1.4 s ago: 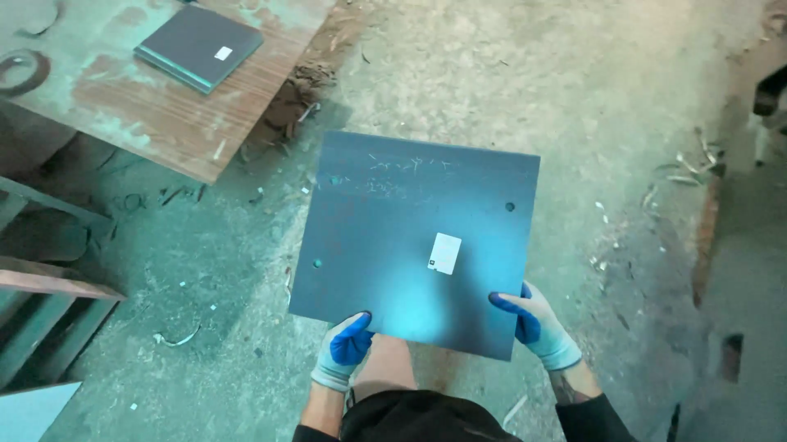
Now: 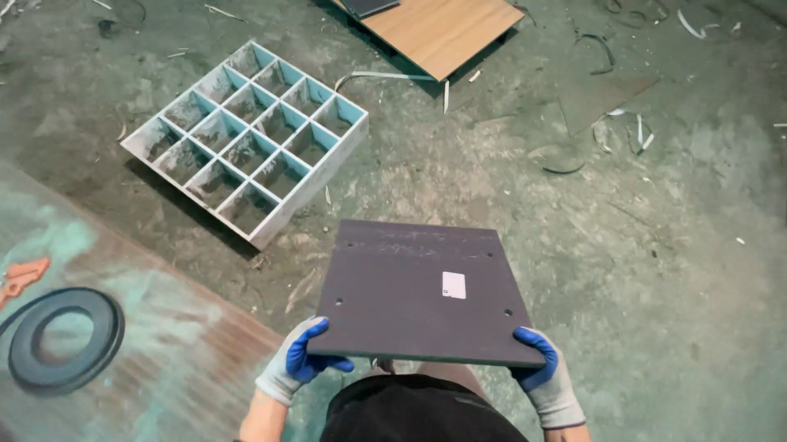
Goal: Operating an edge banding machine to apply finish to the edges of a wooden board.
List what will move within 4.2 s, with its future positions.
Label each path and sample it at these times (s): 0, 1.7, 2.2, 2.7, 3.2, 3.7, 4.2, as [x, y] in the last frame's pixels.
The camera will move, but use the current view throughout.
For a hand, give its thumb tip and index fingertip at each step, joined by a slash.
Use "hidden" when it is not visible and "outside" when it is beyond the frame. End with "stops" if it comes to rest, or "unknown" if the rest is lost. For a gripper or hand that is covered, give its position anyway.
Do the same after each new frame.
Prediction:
dark grey drilled panel with white label: [422, 290] outside outside outside hidden hidden hidden
right hand: [522, 338]/[522, 326] outside [378, 6]/[378, 12] [350, 4]/[350, 11] [342, 53]/[342, 66] [298, 167]/[300, 177] [225, 337]/[228, 346]

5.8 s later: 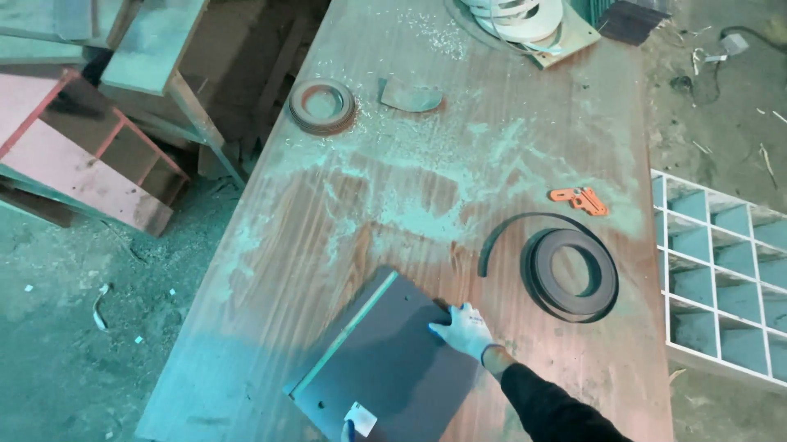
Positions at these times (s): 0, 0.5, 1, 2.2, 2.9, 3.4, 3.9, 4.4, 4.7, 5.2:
dark grey grooved panel with white label: [386, 365] outside hidden hidden hidden hidden hidden hidden hidden hidden
left hand: [367, 395]/[344, 414] outside unknown
right hand: [425, 324]/[448, 314] outside unknown

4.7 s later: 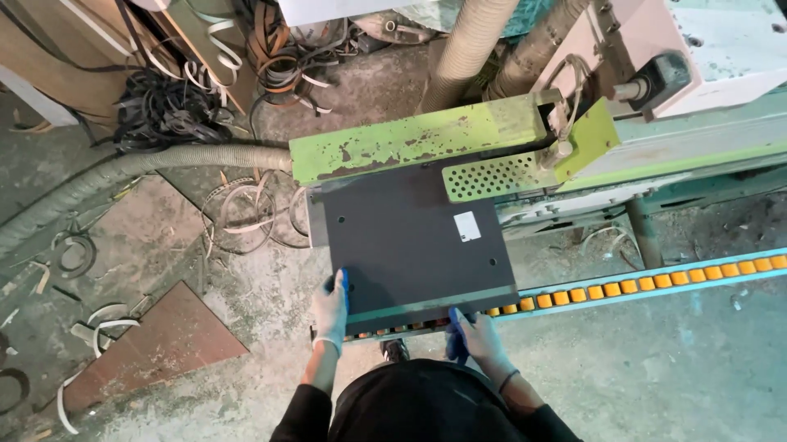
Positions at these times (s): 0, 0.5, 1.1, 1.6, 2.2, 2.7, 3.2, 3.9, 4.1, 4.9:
dark grey grooved panel with white label: [416, 246] [476, 239] [539, 236] [589, 164] stops
left hand: [340, 270]/[347, 274] [406, 261]/[401, 268] [472, 241]/[465, 247] [510, 310]/[499, 283] [541, 313]/[536, 278] [607, 324]/[617, 279] [715, 320]/[735, 276] outside outside outside
right hand: [455, 309]/[449, 322] [520, 295]/[512, 304] [615, 308]/[596, 312] [659, 397]/[635, 385] [689, 426]/[663, 404] outside outside outside outside outside

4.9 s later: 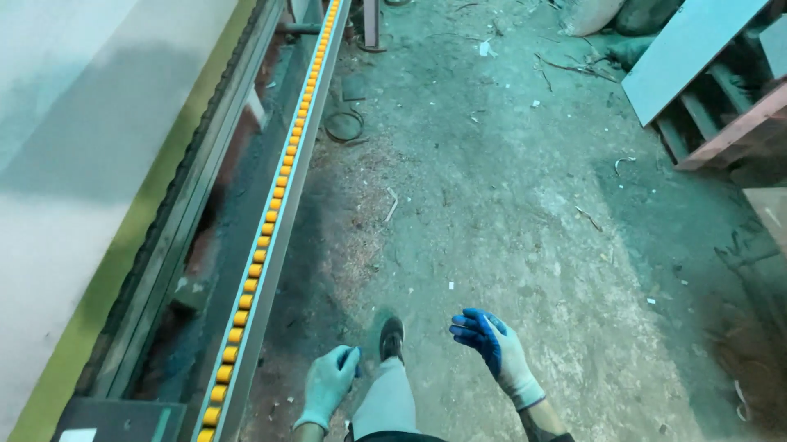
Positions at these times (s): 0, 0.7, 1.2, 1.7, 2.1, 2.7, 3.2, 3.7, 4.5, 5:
left hand: [357, 350]/[357, 364] [405, 127]/[417, 107] [432, 50]/[430, 48] [403, 23]/[400, 31] outside outside outside outside outside outside
right hand: [484, 312]/[464, 309] [501, 148]/[488, 150] [515, 42]/[505, 49] outside/[479, 1] outside outside outside stops

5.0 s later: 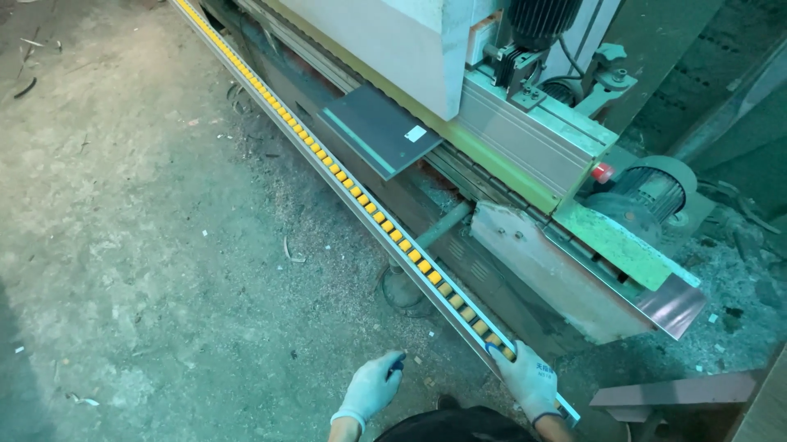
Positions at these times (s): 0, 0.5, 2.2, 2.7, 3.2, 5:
dark grey grooved panel with white label: [381, 130] [381, 130] [543, 285] [344, 284] [190, 283] outside
left hand: [397, 371]/[406, 355] [402, 373]/[410, 360] [399, 409]/[407, 394] outside/[292, 427] [121, 386]/[142, 364] outside
right hand: [489, 342]/[501, 357] [490, 341]/[499, 353] [617, 334]/[613, 322] unknown

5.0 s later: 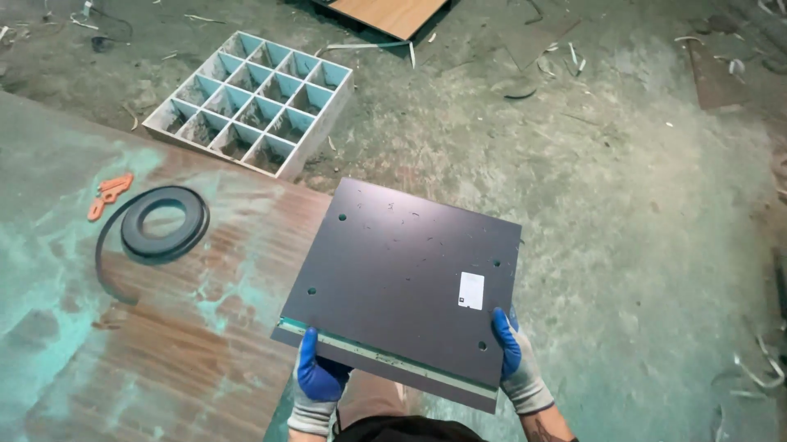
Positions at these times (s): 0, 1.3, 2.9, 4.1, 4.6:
dark grey grooved panel with white label: [403, 289] outside outside hidden hidden
left hand: [317, 332]/[330, 311] [391, 25]/[397, 24] outside [397, 29]/[393, 45] [418, 136]/[413, 146]
right hand: [501, 312]/[493, 293] [427, 21]/[424, 22] outside [340, 30]/[341, 41] [335, 107]/[337, 121]

